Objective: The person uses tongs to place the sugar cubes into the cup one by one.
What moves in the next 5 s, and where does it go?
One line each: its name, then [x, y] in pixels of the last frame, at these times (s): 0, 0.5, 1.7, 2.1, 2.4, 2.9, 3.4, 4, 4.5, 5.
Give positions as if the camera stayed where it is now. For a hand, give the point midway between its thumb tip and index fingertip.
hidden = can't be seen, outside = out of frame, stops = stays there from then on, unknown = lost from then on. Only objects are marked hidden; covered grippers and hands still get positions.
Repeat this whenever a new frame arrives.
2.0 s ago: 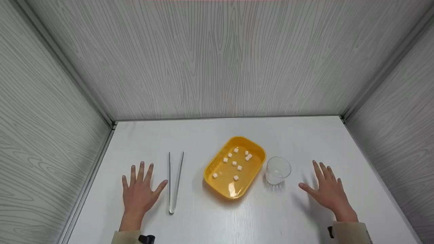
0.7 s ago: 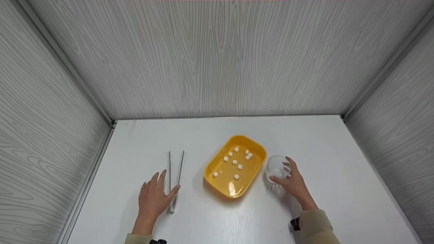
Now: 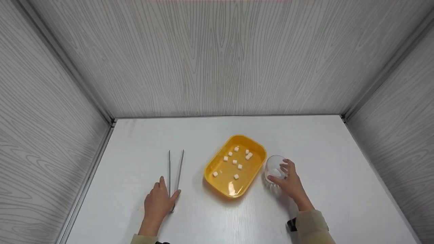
metal tongs: [174, 182] [175, 182] [171, 177] [170, 176] [170, 176] [172, 171] [176, 173] [189, 177] [192, 179] [198, 177]
left hand: [168, 180] [172, 184] [164, 182] [164, 180] [164, 177] [166, 172] [172, 173] [182, 180] [183, 182] [186, 177]

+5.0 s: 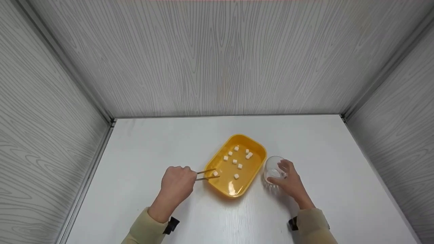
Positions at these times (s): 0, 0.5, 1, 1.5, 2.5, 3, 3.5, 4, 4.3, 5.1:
metal tongs: [198, 176] [204, 175] [208, 173] [207, 172] [210, 173] [208, 172] [207, 170] [209, 169] [215, 170] [240, 174]
white sugar cube: [216, 174] [216, 174] [216, 174] [222, 171] [228, 169] [229, 167] [230, 162] [235, 159] [243, 158] [270, 165]
left hand: [186, 177] [192, 173] [193, 173] [193, 172] [196, 175] [195, 174] [196, 172] [200, 170] [205, 171] [229, 175]

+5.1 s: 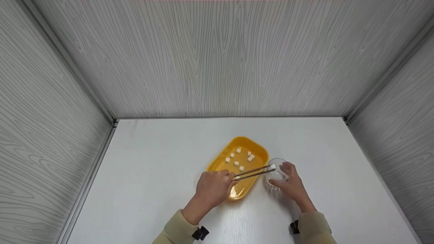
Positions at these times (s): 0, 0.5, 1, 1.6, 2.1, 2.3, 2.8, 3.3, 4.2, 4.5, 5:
metal tongs: [241, 176] [241, 173] [222, 170] [212, 177] [212, 180] [212, 183] [213, 181] [215, 181] [214, 181] [212, 180] [210, 179]
left hand: [230, 177] [232, 174] [215, 170] [206, 177] [205, 182] [204, 183] [203, 181] [202, 181] stops

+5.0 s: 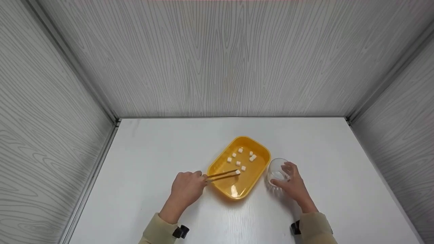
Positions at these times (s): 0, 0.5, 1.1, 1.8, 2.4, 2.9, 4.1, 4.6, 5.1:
metal tongs: [212, 178] [213, 177] [225, 173] [247, 173] [225, 170] [215, 171] stops
white sugar cube: [238, 172] [241, 168] [256, 162] hidden hidden hidden hidden hidden hidden
left hand: [203, 178] [204, 176] [216, 173] [238, 173] [220, 169] [209, 171] [204, 174] stops

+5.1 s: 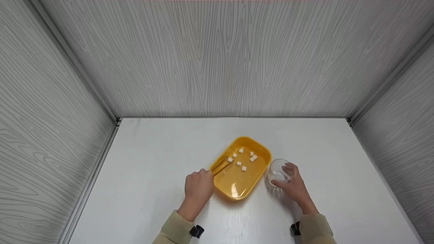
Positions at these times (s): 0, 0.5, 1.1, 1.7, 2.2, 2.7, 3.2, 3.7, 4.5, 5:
metal tongs: [217, 170] [217, 170] [216, 170] [214, 172] [214, 173] [216, 174] [225, 174] [241, 178] [236, 172] [221, 174]
white sugar cube: [230, 160] [230, 160] [229, 161] [231, 160] [233, 158] [237, 157] [249, 158] [269, 164] hidden hidden
left hand: [204, 176] [205, 175] [204, 175] [203, 176] [205, 176] [207, 176] [216, 176] [232, 179] [229, 173] [215, 175]

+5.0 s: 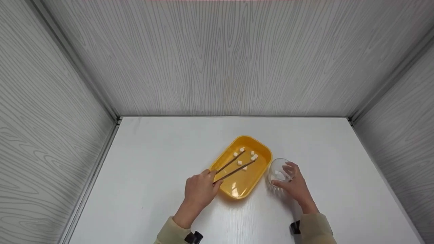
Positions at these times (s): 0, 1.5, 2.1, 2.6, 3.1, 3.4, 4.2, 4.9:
left hand: [216, 174] [208, 177] [210, 176] [210, 176] [210, 175] [209, 175] stops

